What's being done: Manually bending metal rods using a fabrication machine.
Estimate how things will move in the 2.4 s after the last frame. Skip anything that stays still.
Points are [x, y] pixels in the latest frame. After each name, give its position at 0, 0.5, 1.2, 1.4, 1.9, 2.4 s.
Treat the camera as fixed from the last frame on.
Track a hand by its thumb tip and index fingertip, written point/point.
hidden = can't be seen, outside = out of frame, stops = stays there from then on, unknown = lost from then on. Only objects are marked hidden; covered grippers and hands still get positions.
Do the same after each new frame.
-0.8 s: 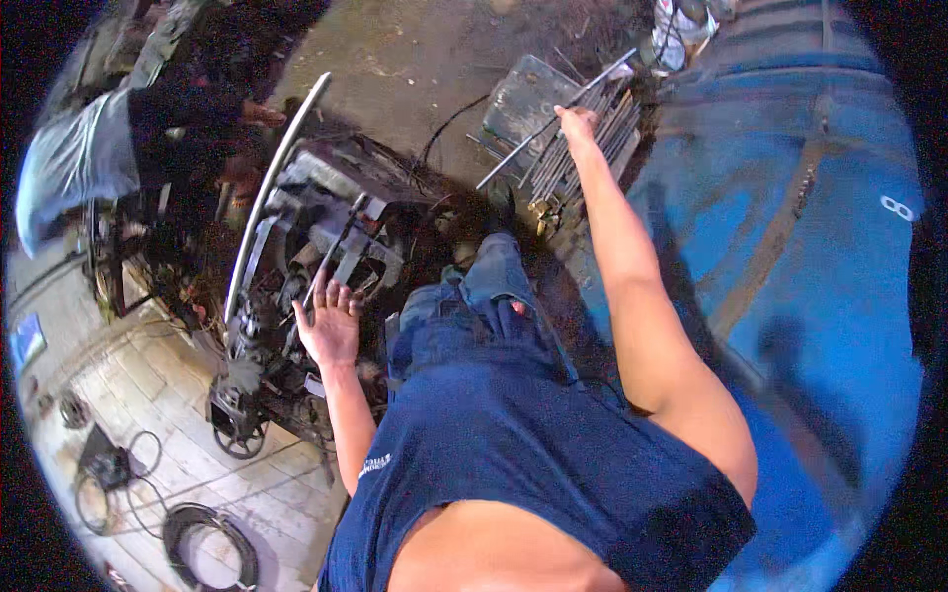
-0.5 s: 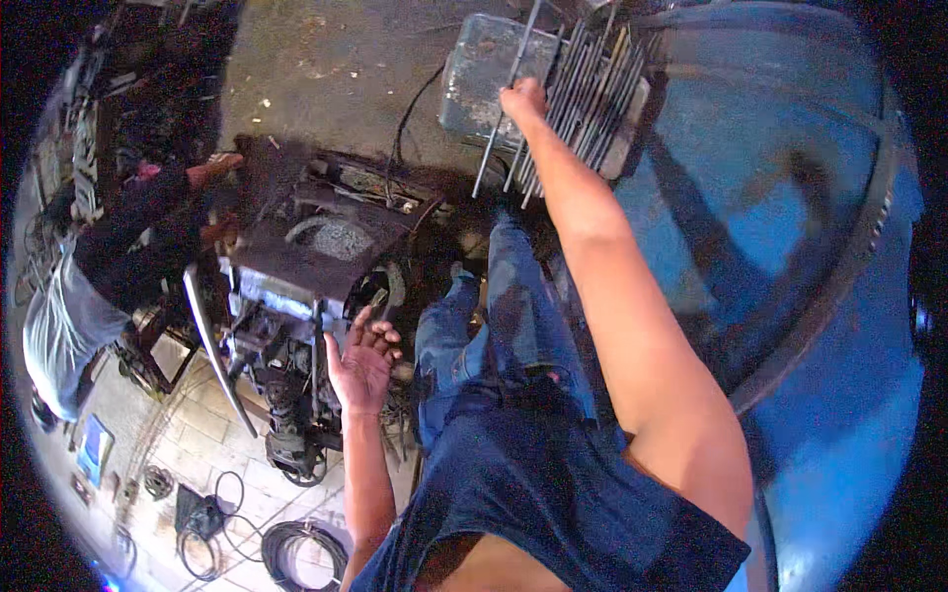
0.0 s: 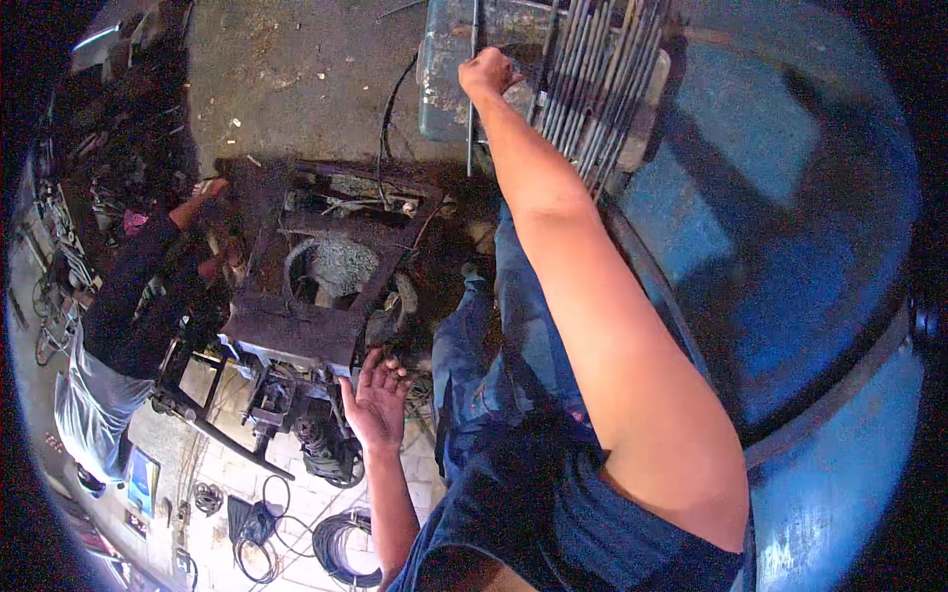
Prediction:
right hand: [467, 61]/[475, 64] [472, 68]/[484, 68] [541, 93]/[555, 96] [539, 94]/[552, 96] [534, 103]/[540, 95] [556, 84]/[572, 80]

